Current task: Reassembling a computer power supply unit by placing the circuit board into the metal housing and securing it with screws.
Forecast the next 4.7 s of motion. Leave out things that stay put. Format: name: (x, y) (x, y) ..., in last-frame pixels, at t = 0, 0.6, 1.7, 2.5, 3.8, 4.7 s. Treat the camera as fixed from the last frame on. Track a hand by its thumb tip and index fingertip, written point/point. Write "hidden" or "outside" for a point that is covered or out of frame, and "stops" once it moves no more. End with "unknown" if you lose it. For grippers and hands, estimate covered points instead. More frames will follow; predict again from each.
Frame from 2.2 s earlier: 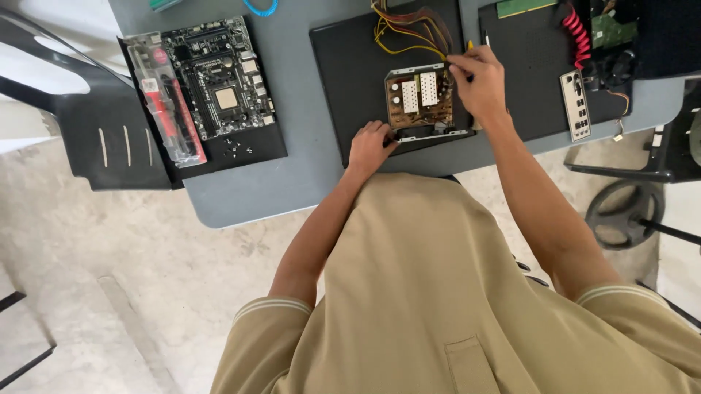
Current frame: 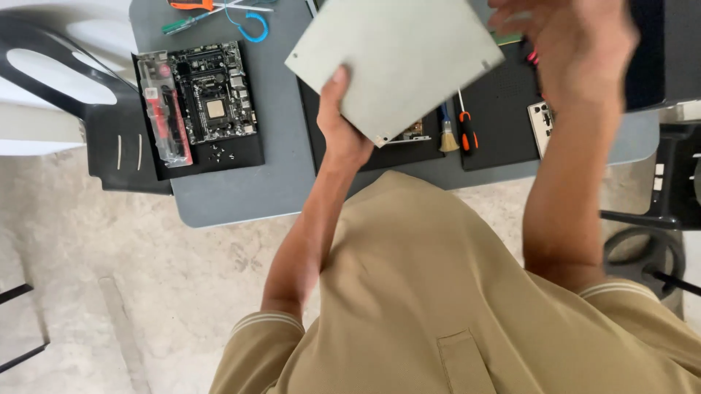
grey metal power supply cover: (392, 57) (353, 52) (380, 81) (318, 113) (355, 98) (400, 100)
power supply housing with circuit board and wires: (407, 129) (407, 129) (407, 129) (374, 103) (395, 122) (395, 122)
left hand: (346, 75)/(353, 46) (354, 78)/(378, 61) (354, 72)/(341, 104) (292, 108)/(303, 135) (330, 90)/(337, 117) (380, 86)/(366, 98)

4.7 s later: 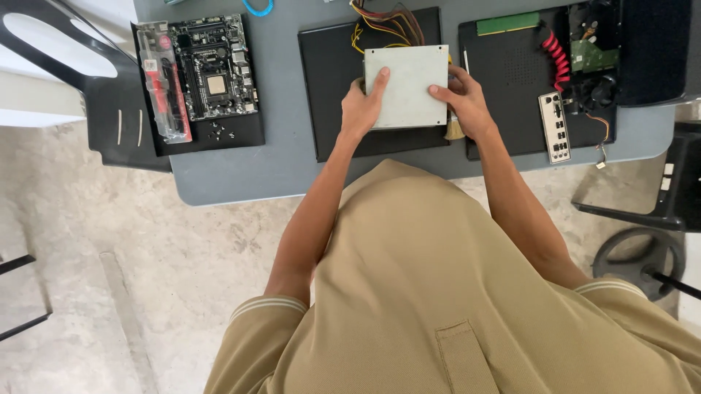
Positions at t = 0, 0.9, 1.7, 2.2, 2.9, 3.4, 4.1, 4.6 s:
grey metal power supply cover: (406, 86) (405, 93) (401, 88) (397, 97) stops
power supply housing with circuit board and wires: (405, 98) (405, 98) (405, 98) (398, 98) (390, 98) (392, 97) (394, 91) (393, 87)
left hand: (386, 70)/(371, 83) (386, 78)/(360, 97) (373, 80)/(369, 97) (367, 90)/(364, 97) (379, 87)/(361, 98) (377, 84)/(361, 101) (374, 82)/(363, 100) (377, 73)/(361, 94)
right hand: (431, 86)/(436, 66) (424, 88)/(427, 73) (428, 84)/(432, 69) (422, 90)/(430, 70) (405, 96)/(426, 74) (397, 90)/(424, 77) (401, 86)/(424, 80) (407, 80)/(424, 80)

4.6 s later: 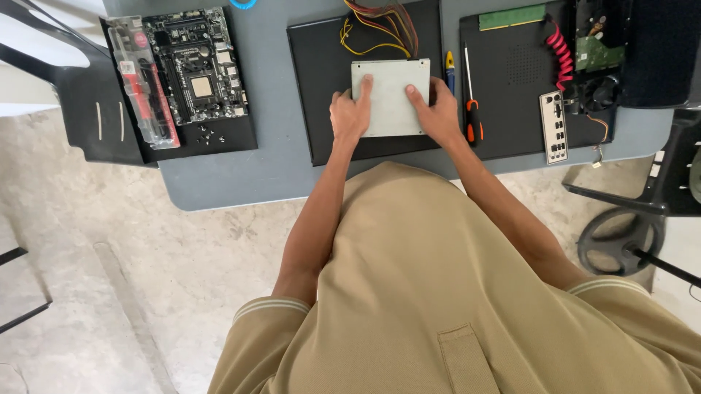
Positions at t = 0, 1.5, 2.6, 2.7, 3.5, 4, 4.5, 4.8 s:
left hand: (373, 77)/(356, 93) (368, 61)/(357, 47) (369, 56)/(365, 52) (368, 56)/(366, 53) (413, 65)/(409, 51) (408, 61)/(408, 54) (403, 67)/(401, 54) (413, 64)/(409, 61)
right hand: (406, 83)/(423, 79) (420, 66)/(421, 54) (424, 59)/(425, 51) (423, 59)/(423, 51) (403, 93)/(410, 93) (400, 92)/(412, 93) (398, 98)/(418, 91) (400, 99)/(420, 94)

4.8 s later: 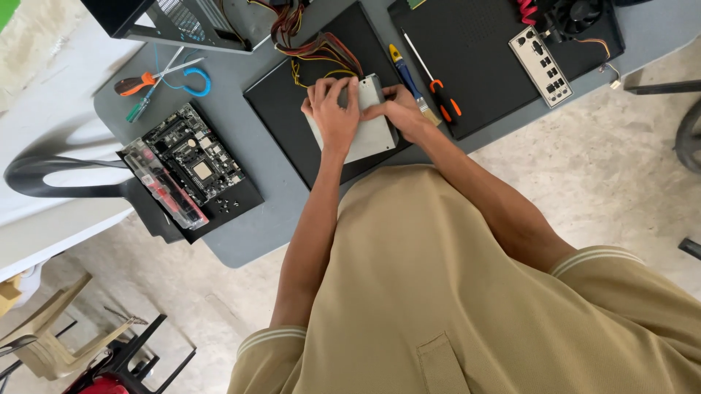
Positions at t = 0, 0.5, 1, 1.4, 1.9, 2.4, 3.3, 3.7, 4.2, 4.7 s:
left hand: (349, 77)/(346, 76) (376, 68)/(380, 81) (374, 63)/(380, 79) (368, 74)/(377, 67) (368, 75)/(374, 65) (367, 75)/(373, 66) (365, 77)/(367, 66) (315, 129)/(308, 128) (315, 116)/(298, 104) (324, 119)/(319, 115)
right hand: (351, 115)/(378, 93) (360, 118)/(379, 95) (361, 121)/(381, 94) (361, 109)/(377, 89) (359, 105)/(375, 95) (359, 104)/(388, 113) (359, 105)/(396, 111) (368, 114)/(383, 117) (367, 88)/(377, 62) (372, 93)/(359, 87)

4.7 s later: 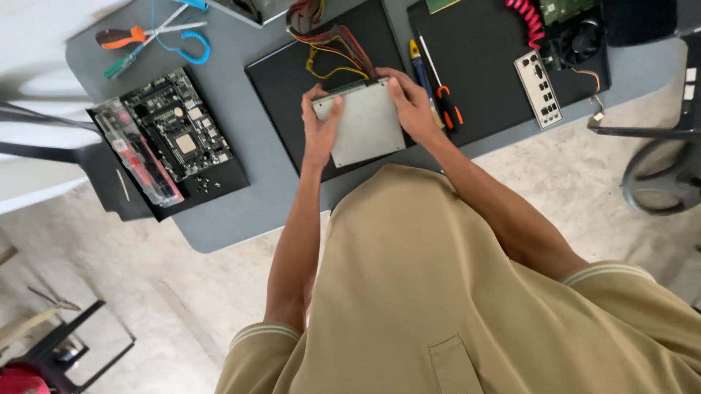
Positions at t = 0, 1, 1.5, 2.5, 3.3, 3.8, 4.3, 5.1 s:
grey metal power supply cover: (360, 123) (365, 139) (369, 140) (366, 135) (376, 140) (375, 142) (375, 133) (372, 131)
power supply housing with circuit board and wires: (359, 118) (363, 134) (367, 136) (365, 131) (371, 135) (370, 137) (373, 131) (371, 127)
left hand: (335, 99)/(329, 96) (350, 130)/(317, 115) (344, 131)/(326, 128) (348, 128)/(325, 116) (356, 129)/(334, 126) (347, 133)/(329, 133) (345, 122)/(336, 128) (347, 119)/(331, 121)
right hand: (391, 80)/(376, 72) (388, 104)/(386, 86) (393, 104)/(388, 115) (392, 95)/(388, 83) (384, 98)/(396, 82) (382, 102)/(396, 89) (376, 98)/(392, 92) (376, 95)/(393, 86)

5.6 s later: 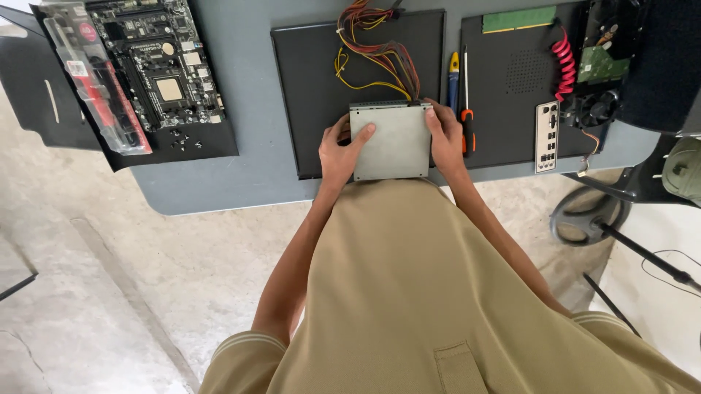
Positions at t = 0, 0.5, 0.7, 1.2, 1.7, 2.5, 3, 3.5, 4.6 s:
grey metal power supply cover: (391, 141) (390, 138) (391, 140) (400, 147) (409, 168) (399, 156) (400, 151) (388, 162) (378, 177)
power supply housing with circuit board and wires: (391, 137) (390, 135) (391, 137) (400, 145) (409, 168) (399, 156) (400, 151) (388, 162) (382, 175)
left hand: (374, 125)/(347, 116) (371, 122)/(347, 112) (376, 125)/(347, 114) (384, 129)/(360, 101) (388, 146)/(378, 126) (384, 141)/(358, 108) (411, 127)/(394, 116) (423, 136)/(396, 127) (407, 161)/(400, 127)
right hand: (429, 107)/(424, 99) (428, 108)/(422, 101) (428, 110)/(422, 102) (442, 115)/(432, 97) (450, 145)/(440, 119) (438, 173)/(438, 151) (429, 126)/(424, 108) (425, 141)/(421, 122) (392, 188)/(406, 159)

